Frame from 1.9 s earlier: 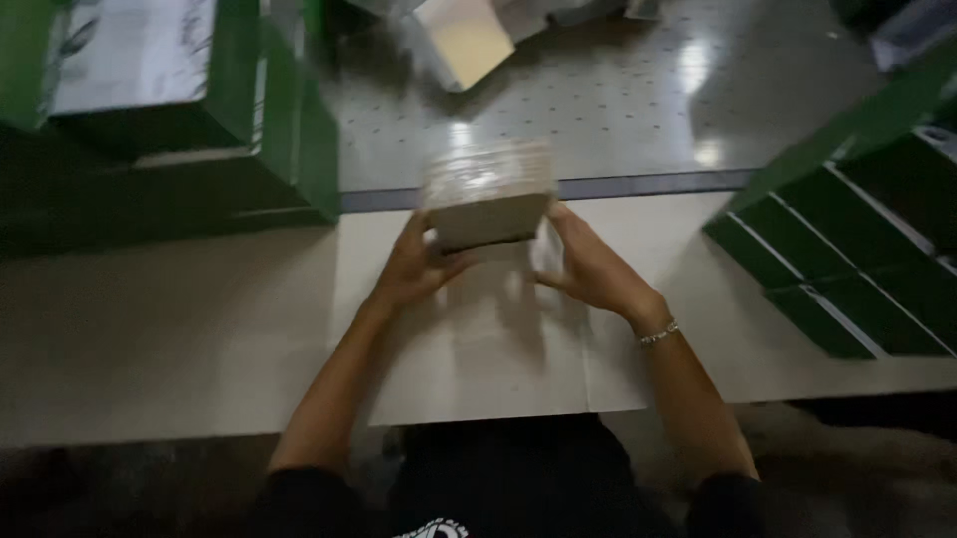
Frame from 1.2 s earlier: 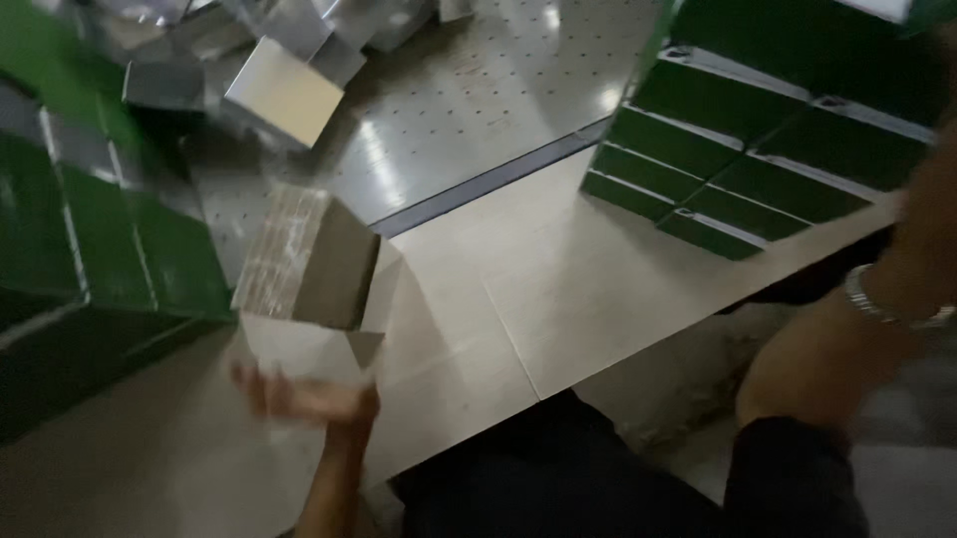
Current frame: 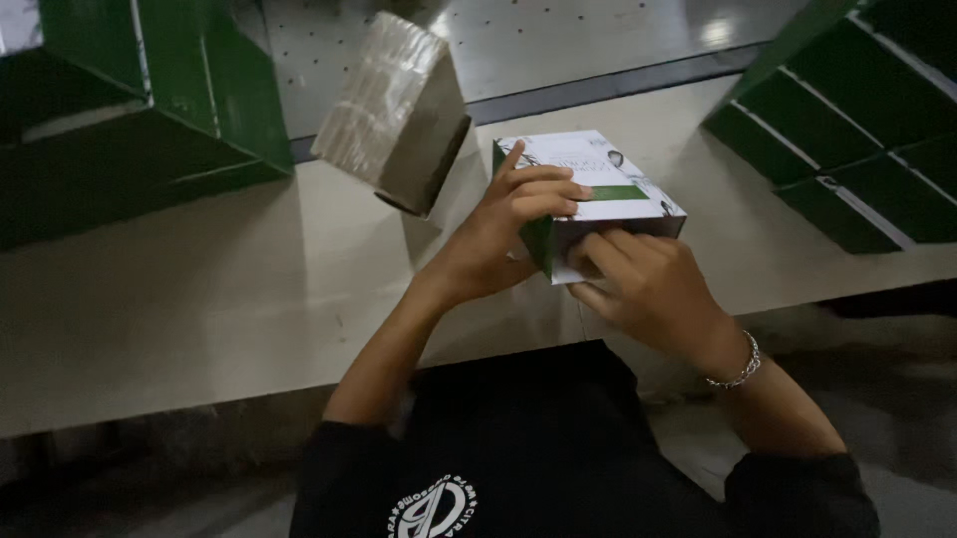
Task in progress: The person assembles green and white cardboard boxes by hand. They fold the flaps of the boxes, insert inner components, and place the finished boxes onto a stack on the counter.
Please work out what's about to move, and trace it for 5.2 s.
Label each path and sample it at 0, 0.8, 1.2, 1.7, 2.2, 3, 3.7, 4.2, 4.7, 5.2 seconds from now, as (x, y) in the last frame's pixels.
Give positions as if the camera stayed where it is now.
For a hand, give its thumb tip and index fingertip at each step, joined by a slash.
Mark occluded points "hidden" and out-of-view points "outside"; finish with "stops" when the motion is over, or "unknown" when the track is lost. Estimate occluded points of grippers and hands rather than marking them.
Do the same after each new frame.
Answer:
green and white cookie box: (589, 194) (574, 196) (572, 200) (566, 203) (593, 202) (570, 212) (581, 192) (590, 192) (595, 196) (616, 248)
left hand: (573, 258)/(582, 217) (562, 248)/(570, 211) (550, 260)/(579, 198) (567, 266)/(592, 192) (561, 254)/(573, 176) (575, 267)/(597, 178) (576, 248)/(593, 169) (585, 253)/(601, 166) (567, 246)/(574, 137) (585, 227)/(614, 170)
right hand: (573, 291)/(586, 264) (573, 273)/(578, 269) (585, 283)/(578, 270) (582, 272)/(592, 266) (659, 284)/(646, 263) (591, 287)/(594, 275) (613, 280)/(591, 264) (610, 279)/(607, 261) (658, 278)/(642, 254) (704, 312)/(693, 276)

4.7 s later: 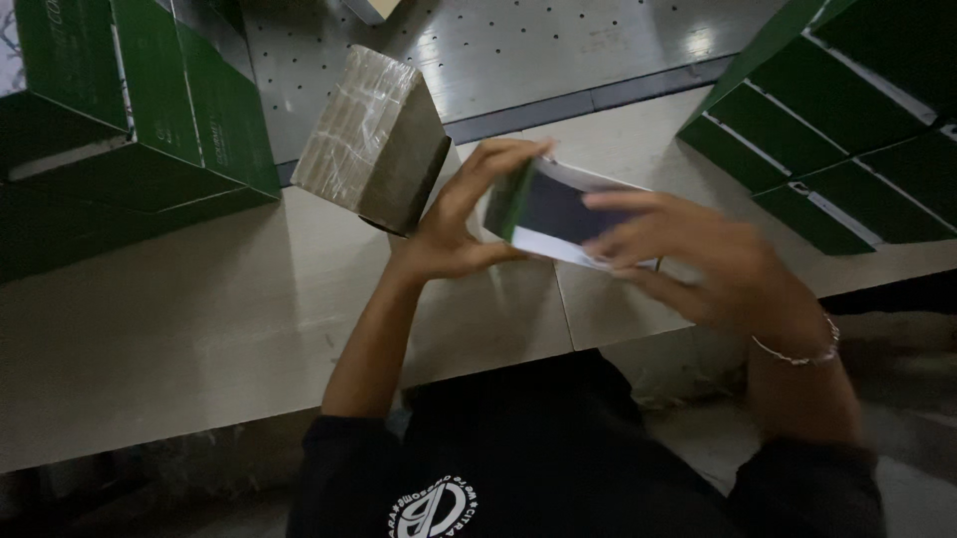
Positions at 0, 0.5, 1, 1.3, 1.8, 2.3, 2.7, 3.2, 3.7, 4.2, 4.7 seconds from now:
green and white cookie box: (565, 212) (590, 261) (596, 183) (565, 161) (551, 179) (549, 173) (546, 171) (537, 165) stops
left hand: (541, 261)/(542, 157) (559, 242)/(585, 185) (496, 176)/(579, 162) (483, 141)/(552, 138) (463, 152)/(530, 149) (466, 148)/(533, 152) (460, 150)/(528, 151) (456, 138)/(522, 141) (464, 146)/(534, 150) (465, 145)/(533, 149) (475, 146)/(540, 152)
right hand: (630, 289)/(612, 266) (679, 319)/(664, 286) (598, 259)/(614, 269) (558, 269)/(566, 264) (553, 273)/(577, 290) (554, 263)/(568, 279) (546, 259)/(554, 271) (537, 268)/(552, 263) (535, 277)/(545, 255) (541, 268)/(558, 267) (553, 258)/(550, 256)

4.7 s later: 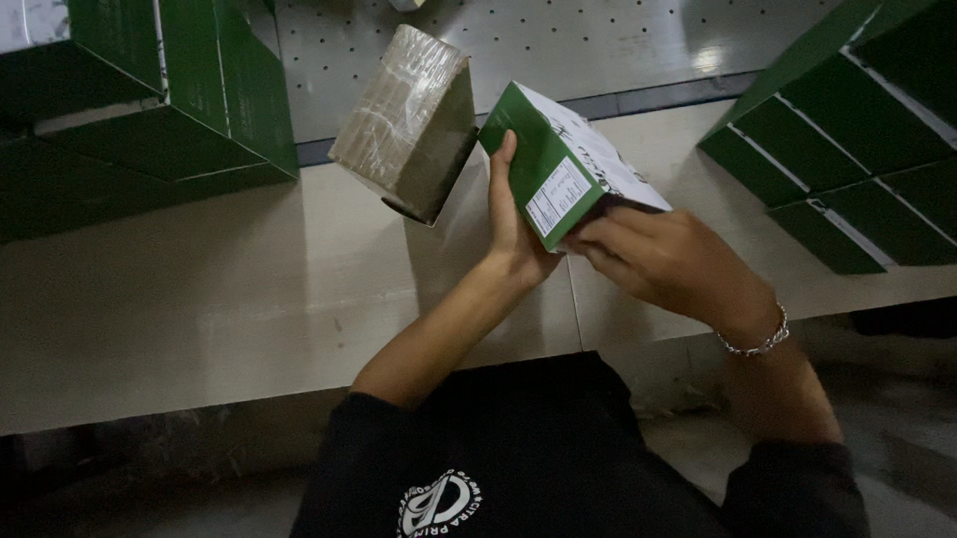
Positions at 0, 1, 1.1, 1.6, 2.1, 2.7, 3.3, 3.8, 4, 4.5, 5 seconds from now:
plastic-wrapped brown cardboard block: (405, 126) (405, 126) (405, 126) (417, 131) (479, 139) (475, 138) (445, 187) (445, 187) (445, 187) hidden hidden
silver-white inner box sleeve: (449, 223) (449, 223) (449, 223) (461, 208) (480, 225) (476, 222) (464, 223) (464, 223) (464, 223) (476, 208) (475, 209)
green and white cookie box: (568, 164) (623, 144) (681, 163) (681, 130) (710, 48) outside outside (524, 29) (496, 54) (490, 103) (506, 111)
left hand: (513, 138)/(569, 151) (645, 284)/(547, 129) (641, 316)/(591, 170) (451, 197)/(391, 183) (432, 206)/(438, 144) (426, 202)/(434, 146) (395, 130)/(375, 40) (399, 159)/(394, 80) (404, 179)/(405, 97) (472, 217)/(441, 141) (475, 217)/(442, 161)
right hand: (583, 255)/(582, 252) (588, 338)/(694, 220) (620, 279)/(747, 224) (695, 201)/(659, 170) (717, 132)/(687, 101) (629, 66)/(637, 28) (561, 104)/(564, 102) (558, 127)/(560, 131) (546, 153)/(562, 93) (516, 185)/(549, 69) (521, 188)/(539, 107)

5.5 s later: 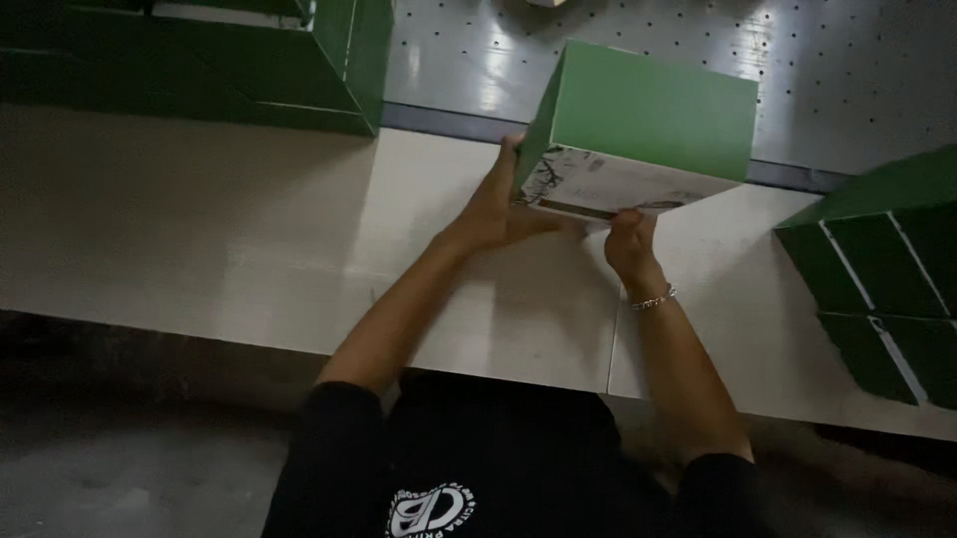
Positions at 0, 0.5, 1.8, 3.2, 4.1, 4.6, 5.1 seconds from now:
green and white cookie box: (634, 131) (639, 132) (615, 140) (615, 145) (625, 128) (626, 131) (620, 144)
left hand: (578, 231)/(547, 149) (574, 230)/(552, 150) (542, 164)/(534, 107) (558, 230)/(527, 146) (610, 229)/(491, 127) (509, 165)/(554, 117) (522, 171)/(553, 79)
right hand: (639, 217)/(622, 209) (635, 222)/(629, 244) (588, 240)/(633, 216) (621, 209)/(626, 169) (609, 211)/(625, 178) (632, 225)/(605, 219) (656, 232)/(688, 174)

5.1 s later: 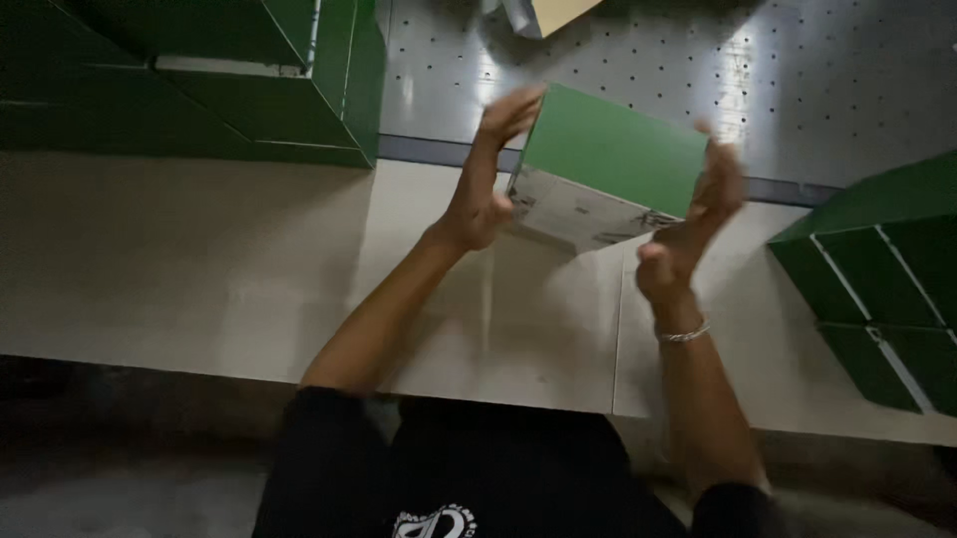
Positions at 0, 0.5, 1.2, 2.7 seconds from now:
green and white cookie box: (606, 170) (602, 164) (609, 219) (612, 221)
left hand: (511, 203)/(537, 111) (536, 156)/(589, 125) (564, 256)/(588, 221) (657, 143)/(661, 130)
right hand: (646, 252)/(674, 195) (668, 235)/(658, 183) (664, 267)/(661, 192) (698, 187)/(669, 156)

